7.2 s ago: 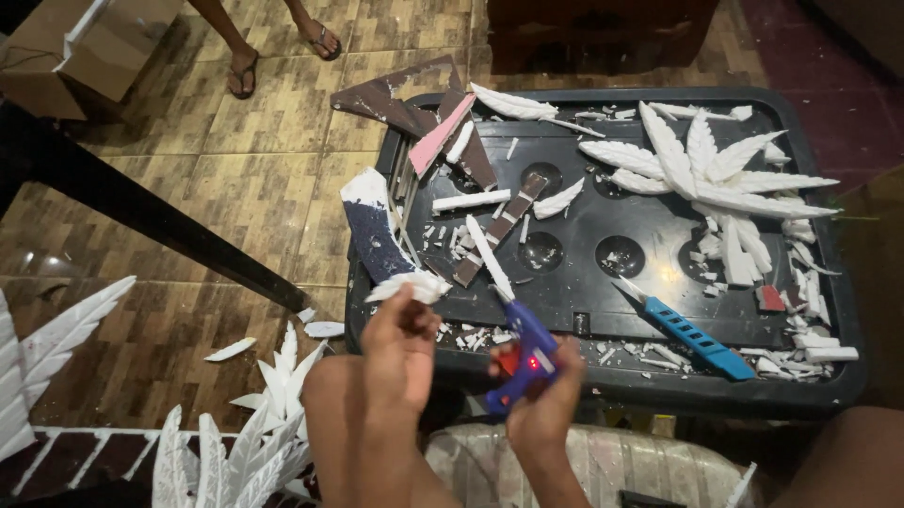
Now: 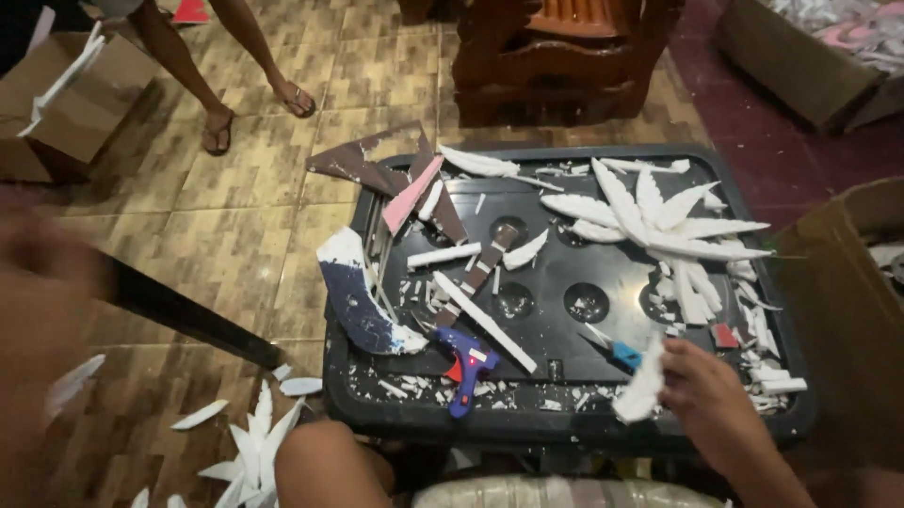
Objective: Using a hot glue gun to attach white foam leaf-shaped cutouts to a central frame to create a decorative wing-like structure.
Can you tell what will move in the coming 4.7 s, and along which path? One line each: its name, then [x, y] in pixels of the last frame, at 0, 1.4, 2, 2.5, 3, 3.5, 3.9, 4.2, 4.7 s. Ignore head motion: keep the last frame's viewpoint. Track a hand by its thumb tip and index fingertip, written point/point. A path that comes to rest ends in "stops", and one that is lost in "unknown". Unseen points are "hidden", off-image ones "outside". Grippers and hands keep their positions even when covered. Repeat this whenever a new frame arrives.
long curved white foam leaf: [643, 381] [697, 447] [696, 417] [747, 368] [741, 299] [732, 318] [682, 332] [686, 358] [688, 368]
brown and white striped foam strip: [484, 322] [484, 322] [484, 322] [510, 337] [530, 346] [649, 405] [618, 426] [599, 447] [608, 464]
right hand: [662, 395]/[656, 366] [746, 448]/[728, 403] [748, 414]/[736, 382] [804, 365]/[797, 322] [771, 294]/[757, 254] [755, 319]/[740, 273] [701, 332]/[677, 296] [711, 373]/[697, 326] [728, 401]/[711, 351]

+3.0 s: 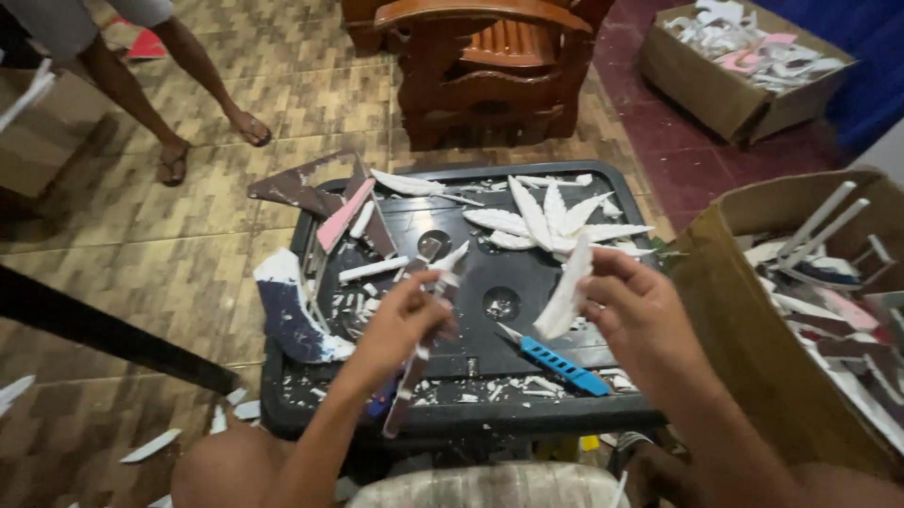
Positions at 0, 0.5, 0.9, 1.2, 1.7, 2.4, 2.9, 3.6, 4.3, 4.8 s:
long curved white foam leaf: [566, 289] [558, 305] [519, 320] [518, 340] [512, 347] [513, 347] [512, 351] [515, 348] [506, 343] [468, 341]
brown and white striped foam strip: [421, 346] [506, 385] [486, 407] [464, 425] [470, 439] [471, 435] [467, 434] [469, 435] [474, 433] [500, 424]
left hand: [449, 308]/[447, 278] [493, 384]/[524, 372] [491, 393]/[507, 390] [493, 404]/[501, 383] [504, 410]/[511, 405] [503, 411]/[509, 402] [502, 405]/[503, 406] [500, 405]/[503, 409] [500, 409]/[506, 404] [507, 413]/[503, 398]
right hand: [583, 283]/[578, 252] [572, 304]/[564, 268] [531, 318]/[517, 290] [537, 350]/[525, 313] [539, 370]/[526, 330] [539, 371]/[526, 331] [536, 389]/[525, 332] [539, 391]/[533, 331] [531, 392]/[526, 328] [546, 340]/[520, 323]

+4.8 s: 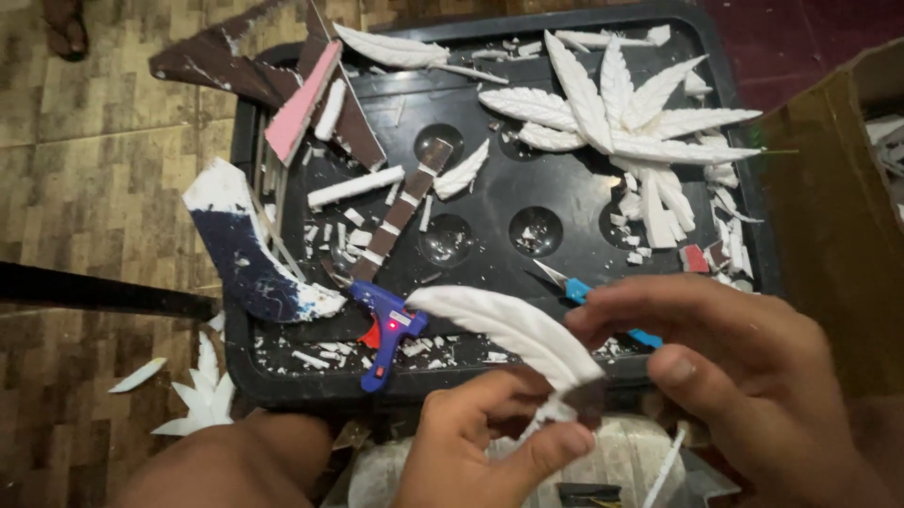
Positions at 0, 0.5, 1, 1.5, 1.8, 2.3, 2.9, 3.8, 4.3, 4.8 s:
long curved white foam leaf: [508, 322] [421, 316] [425, 305] [425, 309] [420, 311] [490, 224] [396, 197] [502, 235] [488, 193] [530, 174]
brown and white striped foam strip: [548, 421] [515, 398] [527, 385] [523, 387] [524, 387] [539, 316] [455, 277] [425, 335] [497, 315] [488, 328]
left hand: [576, 449]/[561, 405] [525, 377]/[509, 347] [448, 328]/[453, 317] [448, 328]/[451, 328] [463, 328]/[446, 286] [541, 382]/[540, 359] [458, 343]/[458, 329] [407, 364]/[450, 338] [481, 369]/[472, 334] [484, 366]/[504, 330]
right hand: [665, 364]/[603, 313] [528, 417]/[518, 368] [537, 408]/[525, 368] [531, 409]/[517, 368] [531, 403]/[512, 359] [552, 326]/[541, 306] [648, 416]/[667, 402] [741, 430]/[727, 415] [740, 438]/[722, 424] [681, 455]/[692, 453]

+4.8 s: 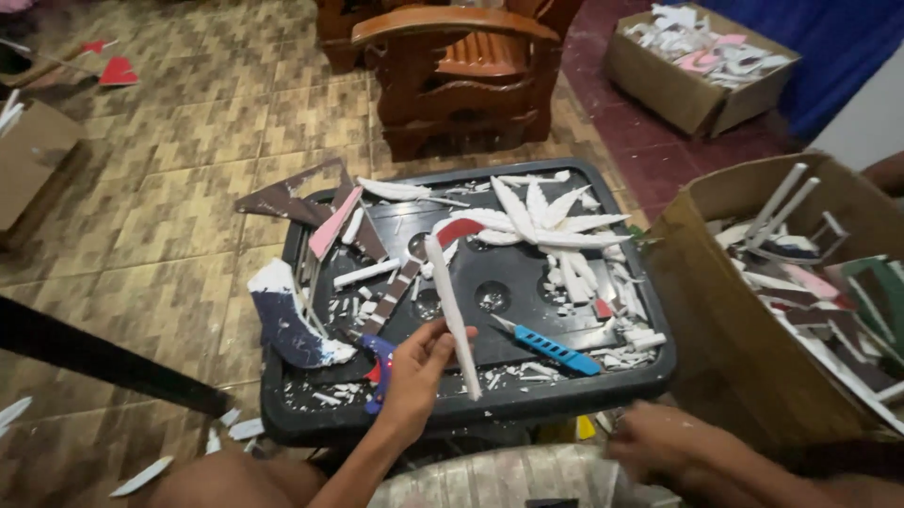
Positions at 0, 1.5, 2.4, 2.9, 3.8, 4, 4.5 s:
long curved white foam leaf: [469, 224] [428, 260] [451, 197] [441, 213] [455, 225] [497, 197] [501, 201]
brown and white striped foam strip: [452, 316] [495, 305] [463, 282] [461, 283] [500, 289] [529, 272] [527, 273]
left hand: [450, 337]/[463, 321] [475, 273]/[478, 255] [446, 245]/[437, 250] [442, 247]/[441, 249] [470, 293]/[478, 294] [469, 332]/[472, 326] [470, 363]/[471, 361]
right hand: [622, 456]/[634, 460] [515, 353]/[499, 355] [518, 343]/[501, 362] [505, 347]/[491, 360] [501, 370]/[508, 364] [515, 346]/[517, 346] [511, 347]/[510, 348]

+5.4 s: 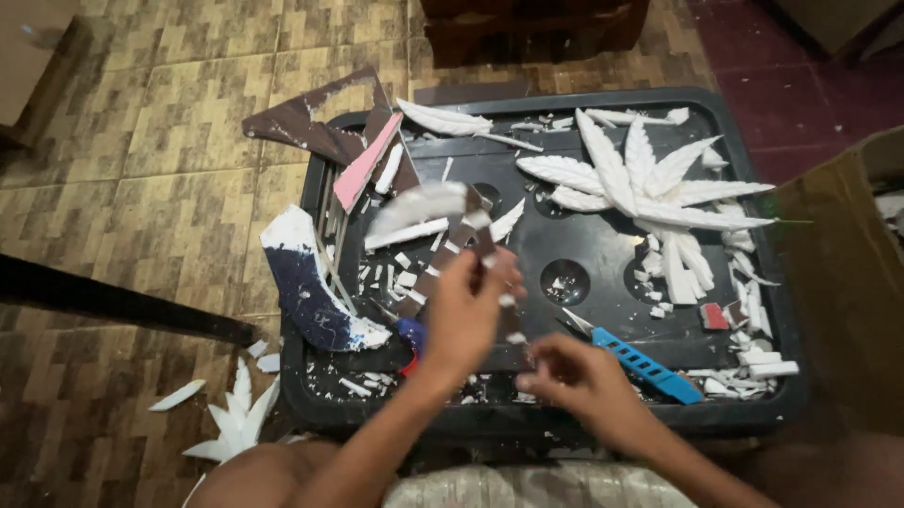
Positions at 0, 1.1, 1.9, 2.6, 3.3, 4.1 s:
long curved white foam leaf: [417, 206] [193, 89] [453, 211] [458, 241] [459, 247] [461, 256]
brown and white striped foam strip: [500, 282] [300, 194] [488, 274] [502, 290] [505, 294] [507, 299]
short white foam leaf: [507, 222] [393, 334] [546, 276] [562, 276] [567, 280] [573, 284]
left hand: [506, 267]/[511, 263] [322, 182]/[334, 180] [483, 291]/[494, 280] [500, 307]/[504, 304] [504, 312]/[508, 308] [508, 318]/[509, 316]
right hand: [528, 384]/[528, 366] [439, 353]/[440, 323] [570, 307]/[569, 264] [576, 318]/[563, 270] stops

